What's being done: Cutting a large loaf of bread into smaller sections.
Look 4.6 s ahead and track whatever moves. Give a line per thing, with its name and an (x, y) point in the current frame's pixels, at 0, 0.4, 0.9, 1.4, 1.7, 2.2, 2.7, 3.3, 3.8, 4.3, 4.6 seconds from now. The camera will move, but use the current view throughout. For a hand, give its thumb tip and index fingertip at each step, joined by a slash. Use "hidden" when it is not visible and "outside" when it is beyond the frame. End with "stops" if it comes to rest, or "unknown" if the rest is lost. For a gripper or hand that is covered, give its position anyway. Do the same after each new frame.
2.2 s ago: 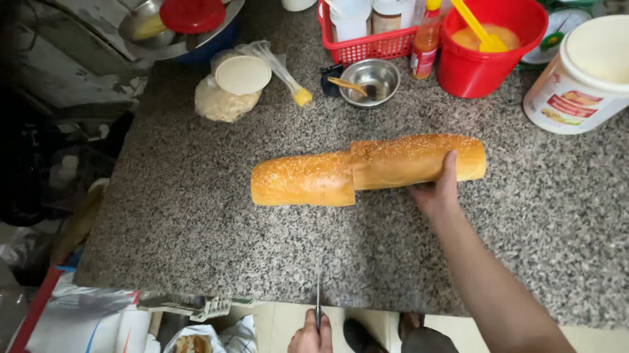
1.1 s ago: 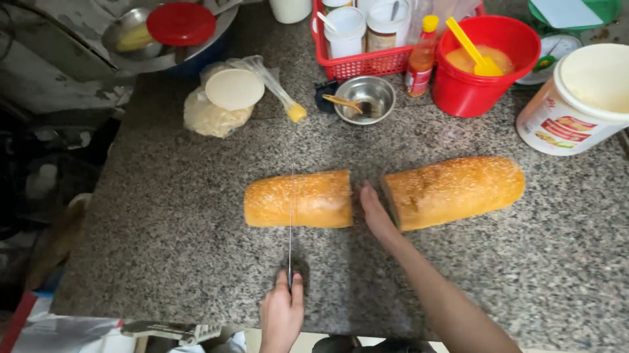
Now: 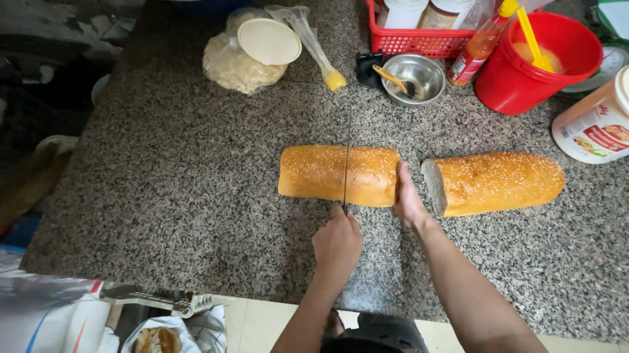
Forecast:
right hand: (413, 163)/(397, 162) (415, 162)/(396, 162) (416, 162)/(397, 160) (427, 161)/(407, 159) (369, 159)/(390, 119) (342, 205)/(348, 143) stops

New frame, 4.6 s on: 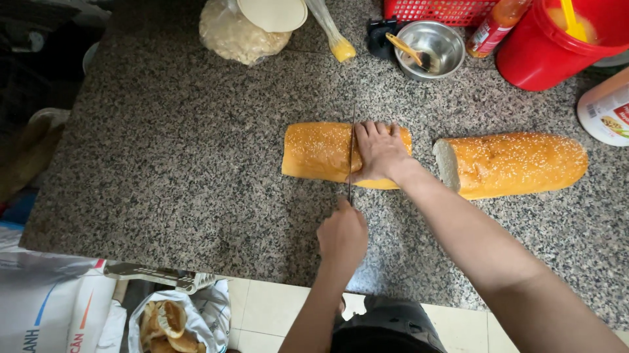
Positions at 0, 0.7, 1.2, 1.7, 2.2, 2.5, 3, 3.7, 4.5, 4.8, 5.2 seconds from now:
bread knife with black handle: (351, 162) (350, 175) (350, 167) (349, 174) (347, 189) (348, 176) (346, 193) (346, 184) (345, 192) (346, 190) (344, 198)
left hand: (354, 209)/(340, 199) (355, 222)/(340, 213) (354, 209)/(341, 205) (356, 210)/(339, 198) (357, 229)/(338, 221) (357, 217)/(342, 212) (353, 232)/(337, 224) (350, 217)/(335, 210) (351, 225)/(345, 224) (354, 225)/(342, 221) (351, 238)/(339, 237)

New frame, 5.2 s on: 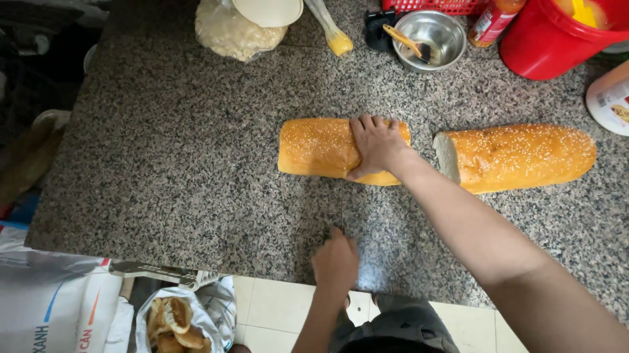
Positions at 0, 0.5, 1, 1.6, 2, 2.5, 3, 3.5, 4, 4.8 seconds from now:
bread knife with black handle: (343, 198) (311, 255) (288, 234) (291, 229) (274, 239) (306, 252) (336, 246) (332, 233) (298, 192) (364, 192)
square-cut sesame bread section: hidden hidden hidden hidden (386, 142) (403, 156) (408, 164) stops
left hand: (350, 238)/(338, 237) (315, 297)/(307, 298) (291, 272)/(282, 273) (290, 269)/(283, 276) (278, 276)/(271, 276) (311, 288)/(301, 283) (345, 287)/(336, 287) (335, 264)/(325, 261) (308, 238)/(307, 240) (373, 236)/(361, 240)
right hand: (348, 181)/(351, 121) (379, 147)/(386, 152) (373, 188)/(369, 187) (389, 166)/(382, 170) (402, 133)/(384, 134) (410, 156)/(390, 157) (401, 186)/(385, 181) (407, 189)/(395, 184) (415, 197)/(417, 192) (397, 195)/(418, 138)

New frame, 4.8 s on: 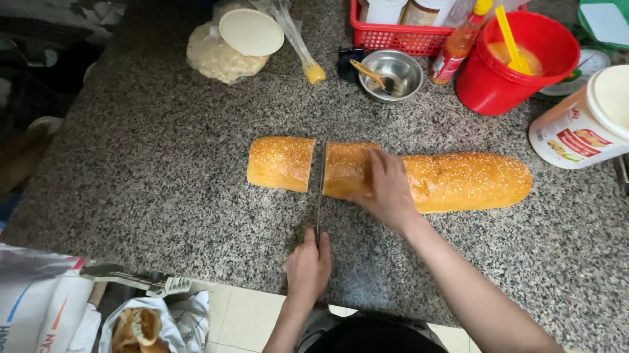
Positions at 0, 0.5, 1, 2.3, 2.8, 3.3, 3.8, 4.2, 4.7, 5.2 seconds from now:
bread knife with black handle: (320, 196) (308, 202) (317, 199) (346, 172) (364, 162) (356, 169) (348, 170) (347, 172) (345, 172) (345, 183)
left hand: (325, 236)/(316, 241) (311, 236)/(309, 243) (324, 233)/(318, 237) (351, 213)/(339, 208) (367, 208)/(354, 202) (360, 207)/(347, 202) (350, 215)/(339, 211) (351, 216)/(339, 210) (350, 218)/(338, 212) (351, 232)/(337, 224)
right hand: (348, 199)/(367, 149) (341, 202)/(345, 143) (343, 203)/(350, 143) (374, 208)/(399, 152) (373, 207)/(399, 151) (363, 202)/(384, 141) (348, 202)/(350, 140) (347, 202)/(351, 140) (346, 198)/(349, 139) (345, 197)/(350, 140)

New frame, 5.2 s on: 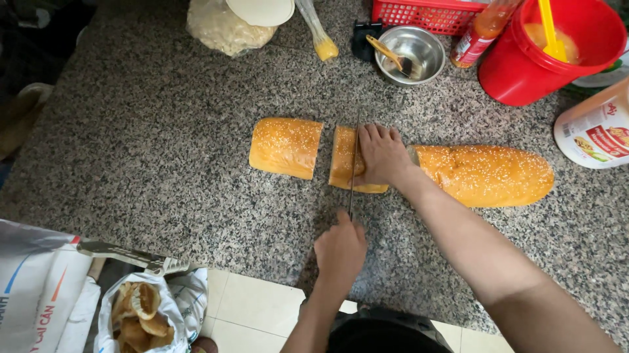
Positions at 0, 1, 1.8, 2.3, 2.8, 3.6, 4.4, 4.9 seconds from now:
bread knife with black handle: (353, 174) (352, 171) (350, 173) (348, 189) (347, 186) (345, 194) (345, 192) (346, 177)
left hand: (356, 225)/(341, 215) (355, 218)/(339, 208) (353, 221)/(337, 212) (353, 236)/(339, 228) (351, 230)/(341, 231) (350, 237)/(334, 228) (349, 231)/(334, 224) (351, 213)/(337, 208)

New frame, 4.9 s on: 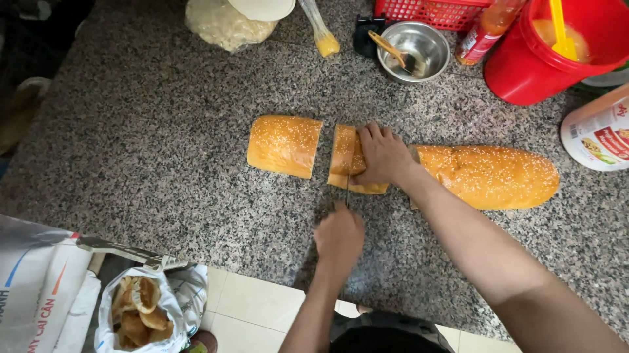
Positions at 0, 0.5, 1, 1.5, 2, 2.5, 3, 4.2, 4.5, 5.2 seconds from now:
bread knife with black handle: (348, 176) (347, 176) (344, 191) (344, 183) (344, 179) (343, 201) (339, 226) (332, 253) (278, 276) (223, 161)
left hand: (352, 213)/(338, 207) (353, 212)/(337, 205) (348, 232)/(332, 223) (349, 224)/(334, 216) (348, 211)/(341, 214) (344, 244)/(335, 235) (342, 276)/(328, 261) (332, 308)/(323, 302) (284, 302)/(276, 292) (221, 197)/(202, 188)
right hand: (353, 186)/(362, 133) (354, 182)/(362, 133) (351, 186)/(361, 133) (352, 185)/(362, 133) (351, 185)/(359, 132) (352, 186)/(361, 132) (352, 186)/(358, 130) (353, 183)/(359, 129) (346, 171)/(371, 127) (352, 178)/(342, 183)

